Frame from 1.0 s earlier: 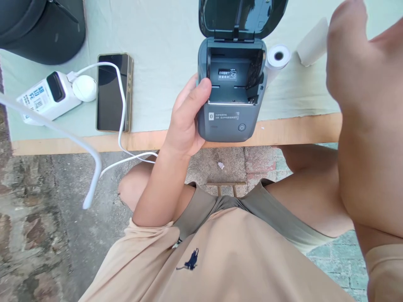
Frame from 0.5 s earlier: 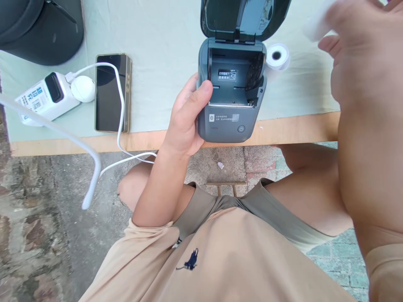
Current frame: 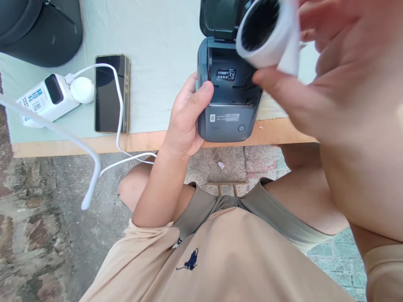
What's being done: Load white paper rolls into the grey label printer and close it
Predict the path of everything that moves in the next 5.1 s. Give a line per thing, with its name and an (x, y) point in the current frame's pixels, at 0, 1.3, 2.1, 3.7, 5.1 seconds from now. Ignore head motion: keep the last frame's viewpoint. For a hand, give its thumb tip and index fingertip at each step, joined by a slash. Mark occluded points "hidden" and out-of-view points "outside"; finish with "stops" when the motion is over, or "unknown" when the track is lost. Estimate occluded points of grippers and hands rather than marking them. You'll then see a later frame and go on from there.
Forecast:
thin white paper roll with wide black core: hidden (228, 91) hidden (233, 83) (344, 24)
left hand: (208, 75)/(222, 70) (226, 102)/(217, 67) (212, 89)/(220, 69) (205, 73)/(226, 57) (200, 69)/(231, 66)

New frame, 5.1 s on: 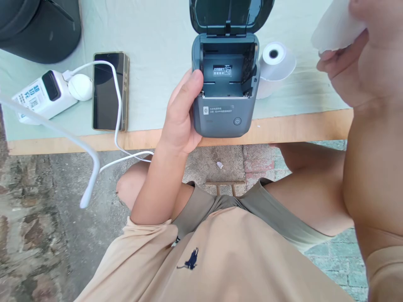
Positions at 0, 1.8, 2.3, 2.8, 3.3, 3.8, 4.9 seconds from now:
grey label printer: (225, 85) (226, 88) (230, 90) (228, 89) (231, 90) (227, 89) (229, 84)
thin white paper roll with wide black core: (339, 25) hidden hidden (318, 28) stops
thick white paper roll with narrow core: (274, 67) (253, 46) (232, 84) (229, 77) (238, 80) (226, 90) (232, 93)
left hand: (198, 67)/(229, 64) (211, 76)/(219, 67) (213, 79)/(222, 68) (214, 78)/(217, 65) (214, 81)/(221, 61) (218, 88)/(215, 65) (226, 116)/(207, 46)
right hand: outside (261, 83)/(242, 24) (260, 78)/(244, 75) (241, 115)/(237, 98) (254, 79)/(243, 72) (229, 127)/(230, 112) (275, 72)/(264, 47)

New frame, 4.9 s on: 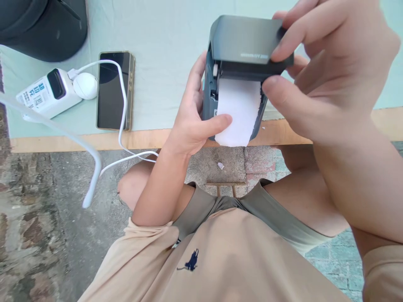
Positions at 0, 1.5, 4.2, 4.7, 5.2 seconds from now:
thick white paper roll with narrow core: (239, 94) hidden (285, 59) stops
left hand: (233, 117)/(215, 47) (193, 67)/(232, 62) (210, 70)/(228, 60) (211, 73)/(223, 64) (222, 76)/(230, 61)
right hand: (286, 74)/(275, 49) (269, 92)/(250, 35) unknown

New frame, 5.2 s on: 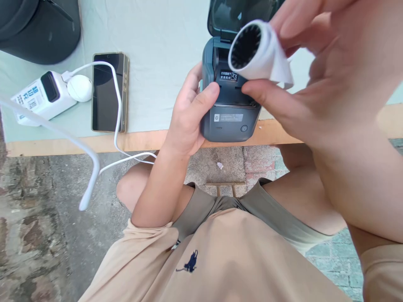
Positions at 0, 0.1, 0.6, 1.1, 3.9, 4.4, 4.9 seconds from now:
grey label printer: (232, 90) (233, 90) (232, 91) (235, 89) (236, 89) (237, 88) (234, 81)
thin white paper roll with wide black core: hidden hidden hidden (240, 91) hidden hidden (235, 84)
left hand: (216, 77)/(224, 61) (219, 78)/(225, 60) (221, 86)/(219, 61) (233, 107)/(224, 61) (191, 71)/(221, 75) (198, 70)/(227, 69) (199, 68)/(229, 63)
right hand: (260, 91)/(274, 40) (256, 85)/(258, 62) (242, 119)/(241, 114) unknown

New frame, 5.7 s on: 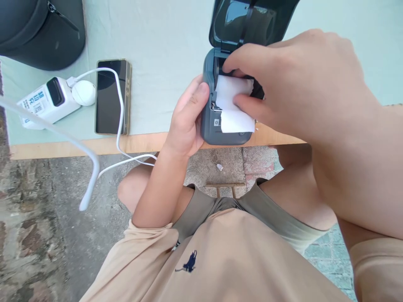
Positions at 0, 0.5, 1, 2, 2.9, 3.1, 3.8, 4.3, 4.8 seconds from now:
thin white paper roll with wide black core: (234, 91) outside (326, 31) stops
thick white paper roll with narrow core: (273, 64) (273, 64) (273, 64) hidden (227, 90) (228, 95) (236, 100) (232, 110) hidden
left hand: (205, 79)/(226, 78) (202, 75)/(226, 72) (202, 78)/(227, 72) (203, 75)/(226, 66) (212, 89)/(219, 69) (216, 88)/(218, 71) (231, 116)/(222, 74) (231, 110)/(224, 75) (223, 101)/(221, 70)
right hand: (245, 95)/(239, 73) outside (325, 42)/outside unknown

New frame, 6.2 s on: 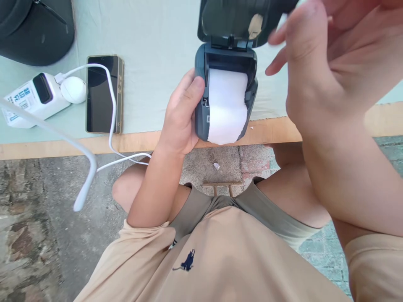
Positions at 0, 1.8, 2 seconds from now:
thick white paper roll with narrow core: (227, 89) (271, 73) (274, 77)
left hand: (202, 74)/(224, 69) (202, 77)/(229, 77) (202, 78)/(225, 77)
right hand: (305, 23)/outside (271, 88)/(281, 44) unknown

